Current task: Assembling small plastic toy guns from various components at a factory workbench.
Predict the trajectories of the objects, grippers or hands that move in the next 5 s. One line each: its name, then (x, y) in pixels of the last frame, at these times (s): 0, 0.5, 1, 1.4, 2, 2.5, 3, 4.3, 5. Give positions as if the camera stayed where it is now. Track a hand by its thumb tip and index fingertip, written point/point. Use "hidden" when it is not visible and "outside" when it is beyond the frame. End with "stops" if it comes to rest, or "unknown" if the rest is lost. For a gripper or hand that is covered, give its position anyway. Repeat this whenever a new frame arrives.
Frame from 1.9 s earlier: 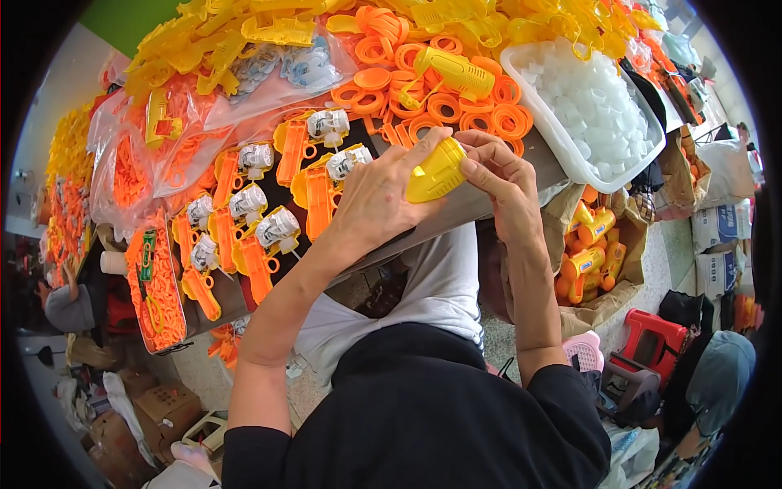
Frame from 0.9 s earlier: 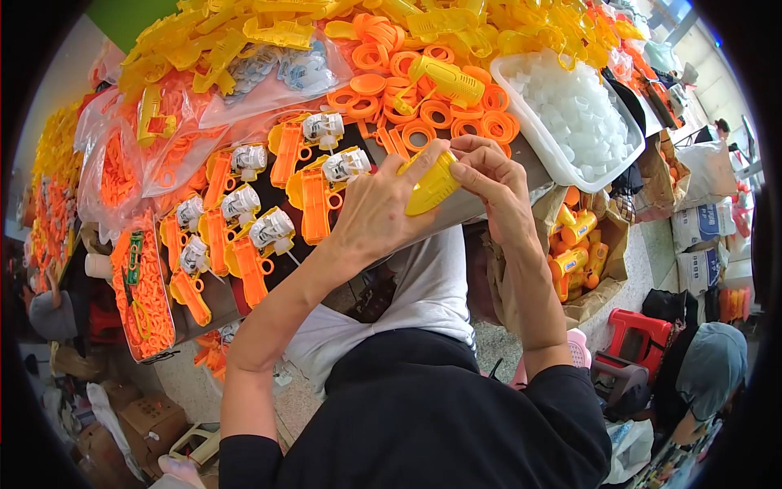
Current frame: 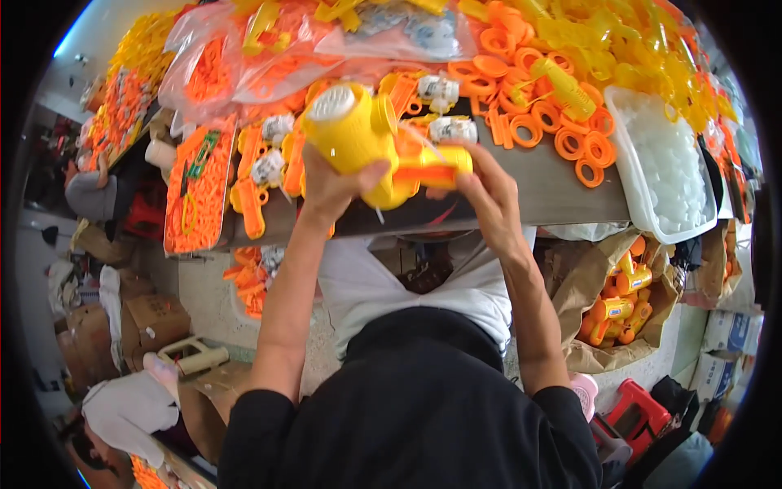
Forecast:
assembled yellow toy gun: (373, 147) (345, 143) (421, 132) (386, 133) (331, 134) (302, 163) (178, 121) (201, 110) (201, 110)
yellow gun cover shell with open grip: (562, 89) (562, 89) (562, 89) (562, 89) (562, 89) (562, 89) (562, 89) (554, 61) (471, 144)
yellow gun base shell: (422, 127) (422, 127) (422, 127) (422, 127) (422, 127) (422, 127) (422, 127) (436, 144) (435, 170)
white motor unit with tube: (453, 130) (453, 130) (453, 130) (453, 130) (453, 130) (453, 130) (453, 130) (469, 145) hidden
orange battery compartment: (409, 160) (409, 160) (409, 160) (409, 160) (409, 160) (409, 160) (409, 160) (428, 160) (426, 177)
orange ring trigger: (432, 159) (432, 159) (432, 159) (432, 159) (432, 159) (432, 159) (432, 159) (444, 172) hidden
left hand: (382, 157)/(368, 111) (353, 178)/(339, 97) (399, 170)/(351, 85) (396, 168)/(363, 106) (316, 154)/(297, 116) (283, 183)/(269, 155) (169, 125)/(167, 139) (437, 193)/(441, 141) (464, 160)/(468, 105)
right hand: (456, 175)/(444, 145) (425, 180)/(429, 139) (469, 126)/(464, 94) (397, 161)/(407, 80) (357, 158)/(359, 87) (329, 141)/(338, 96) (426, 136)/(418, 133) (555, 89)/(566, 55) (506, 178)/(509, 136)

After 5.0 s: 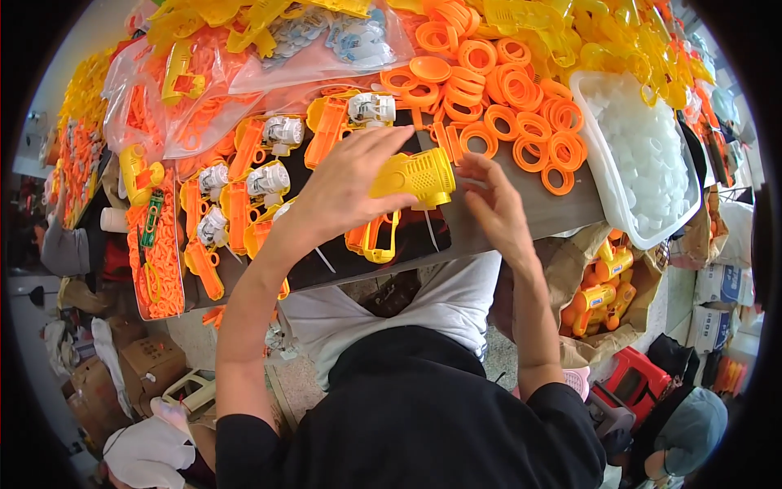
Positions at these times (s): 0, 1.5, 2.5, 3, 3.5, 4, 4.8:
yellow gun cover shell with open grip: (409, 181) (397, 197) (396, 204) (364, 229) (300, 183) (269, 203) (268, 219)
yellow gun base shell: (373, 220) (361, 227) (388, 195) (341, 218) (287, 223) (250, 236) (256, 252)
white motor unit with tube: hidden (434, 181) hidden hidden (235, 198) (188, 223) (209, 242)
orange battery compartment: (363, 232) hidden hidden hidden (363, 203) (329, 213) hidden
left hand: (405, 198)/(401, 133) (380, 219)/(407, 166) (400, 234)/(394, 176) (368, 251)/(344, 200) (331, 244)/(308, 172) (265, 246)/(231, 169) (273, 236)/(220, 193)
right hand: (458, 200)/(457, 153) (425, 219)/(424, 150) (380, 243)/(385, 171) (387, 207)/(376, 189) (362, 228)/(371, 126) (362, 234)/(364, 166) (371, 207)/(382, 184)

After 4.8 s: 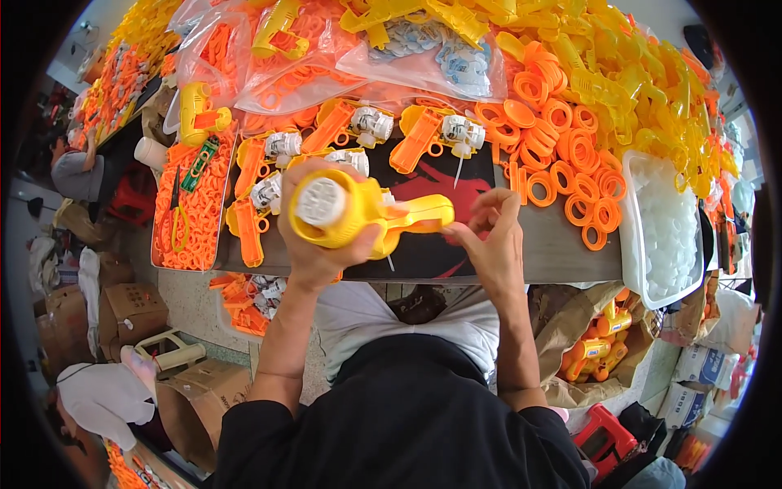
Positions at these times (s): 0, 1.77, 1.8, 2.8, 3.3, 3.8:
yellow gun cover shell with open grip: (354, 199) (431, 161) (433, 164) (480, 210) (495, 228) (489, 200)
yellow gun base shell: (348, 227) (409, 174) (412, 176) (476, 182) (498, 209) (486, 175)
white motor unit with tube: (320, 202) (410, 131) (413, 133) hidden hidden hidden
orange battery compartment: hidden hidden hidden (429, 248) (439, 245) (449, 242)
orange ring trigger: hidden hidden hidden (465, 241) (473, 239) (481, 236)
left hand: (373, 218)/(326, 157) (447, 216)/(433, 153) (447, 215)/(432, 152) (469, 236)/(458, 176) (495, 258)/(480, 196) (462, 222)/(457, 159)
right hand: (453, 218)/(463, 200) (460, 240)/(479, 208) (461, 242)/(480, 209) (521, 234)/(514, 191) (487, 255)/(496, 190) (519, 225)/(527, 174)

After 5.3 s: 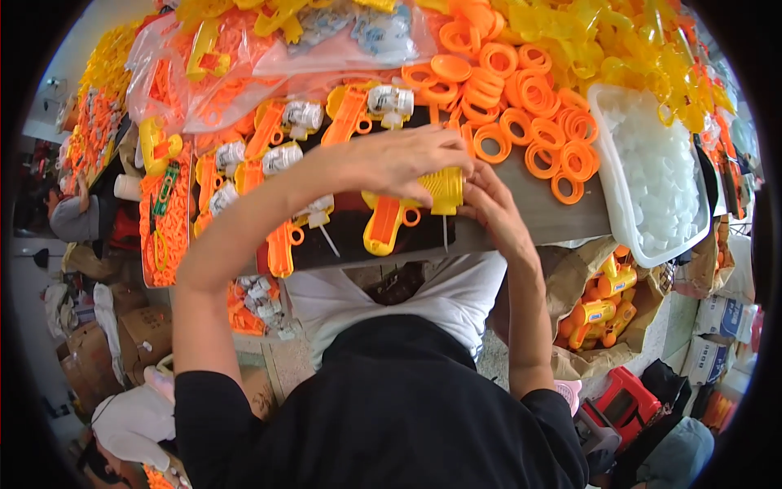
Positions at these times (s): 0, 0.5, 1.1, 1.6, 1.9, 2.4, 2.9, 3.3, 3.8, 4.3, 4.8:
yellow gun cover shell with open grip: (428, 188) (422, 158) (366, 139) (355, 150) (355, 149) (410, 189) (410, 203) (408, 200) (399, 210) (194, 181) (206, 149)
yellow gun base shell: (391, 205) (384, 171) (399, 134) (391, 148) (390, 149) (378, 205) (366, 216) (364, 213) (356, 226) (378, 178) (398, 167)
white motor unit with tube: hidden (458, 153) (378, 92) (381, 99) (380, 97) hidden hidden hidden hidden (426, 184) (442, 170)
orange battery compartment: (385, 221) (381, 197) (381, 197) (381, 196) (384, 195) (375, 225) (361, 225) (359, 220) (356, 225) (371, 204) (393, 194)
orange ring trigger: (411, 216) (406, 191) (397, 180) (389, 170) (390, 168) (401, 215) (388, 218) (386, 214) (387, 218) (394, 210) (419, 198)
left hand: (427, 200)/(466, 169) (412, 173)/(447, 140) (368, 141)/(356, 99) (371, 149)/(356, 106) (368, 146)/(355, 104) (413, 193)/(440, 160) (421, 198)/(442, 186) (425, 195)/(444, 192) (418, 194)/(434, 191) (183, 235)/(186, 208) (228, 172)/(219, 158)
right hand: (464, 182)/(453, 164) (470, 158)/(453, 141) (414, 183)/(384, 196) (409, 186)/(376, 202) (413, 184)/(376, 201) (460, 167)/(438, 162) (439, 199)/(432, 182) (435, 205)/(428, 185) (429, 201)/(425, 182) (437, 191)/(434, 162) (454, 173)/(458, 146)

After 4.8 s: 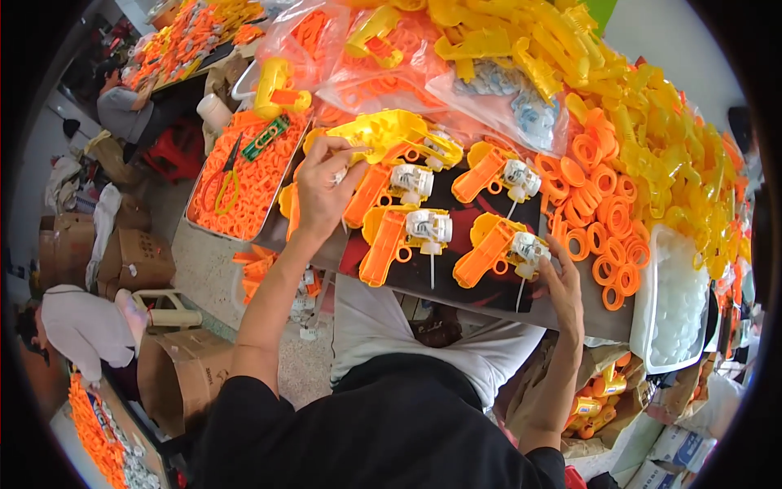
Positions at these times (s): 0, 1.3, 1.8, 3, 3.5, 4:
yellow gun cover shell with open grip: (379, 134) (572, 188) stops
yellow gun base shell: (495, 232) (491, 231) (497, 245) (465, 140) (533, 242) (560, 257)
white motor unit with tube: (529, 251) (527, 252) (531, 250) (534, 220) (542, 220) (550, 221)
orange battery compartment: (484, 254) (474, 254) (469, 273) (482, 217) stops
orange ring trigger: (501, 265) (488, 266) (493, 266) (467, 163) (519, 269) hidden
left hand: (359, 163)/(360, 146) (477, 225)/(487, 211) (502, 248)/(509, 242) (440, 134)/(451, 108) (522, 225)/(523, 203) (543, 281)/(545, 268)
right hand: (541, 257)/(546, 235) (526, 268)/(539, 244) (530, 264)/(543, 240) (520, 233)/(545, 211) (560, 251)/(550, 239) (576, 272)/(577, 268)

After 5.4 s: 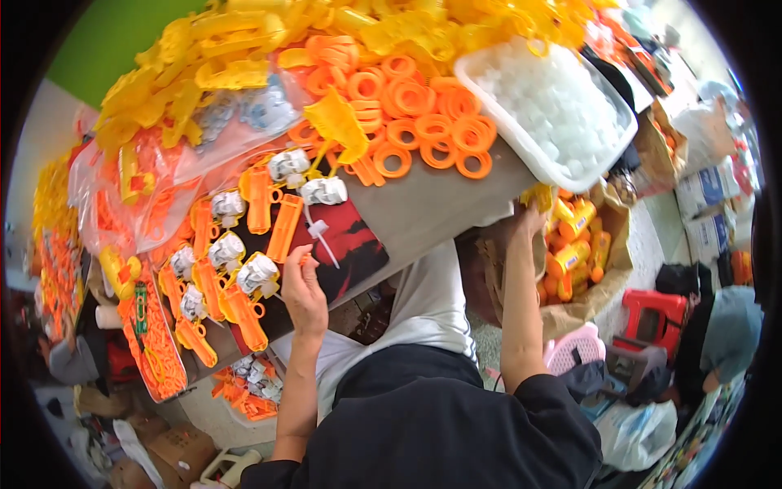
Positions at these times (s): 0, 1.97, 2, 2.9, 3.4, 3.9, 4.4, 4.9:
left hand: (308, 258)/(307, 249) (364, 242)/(358, 219) (361, 246)/(354, 223) (363, 258)/(357, 230) (356, 257)/(355, 231) (354, 261)/(355, 237) (357, 261)/(358, 236) (352, 252)/(354, 228)
right hand: (533, 195)/(537, 189) (480, 262)/(476, 255) (475, 253)/(470, 247) (252, 45)/(242, 38) outside (384, 13)/(390, 9) outside outside

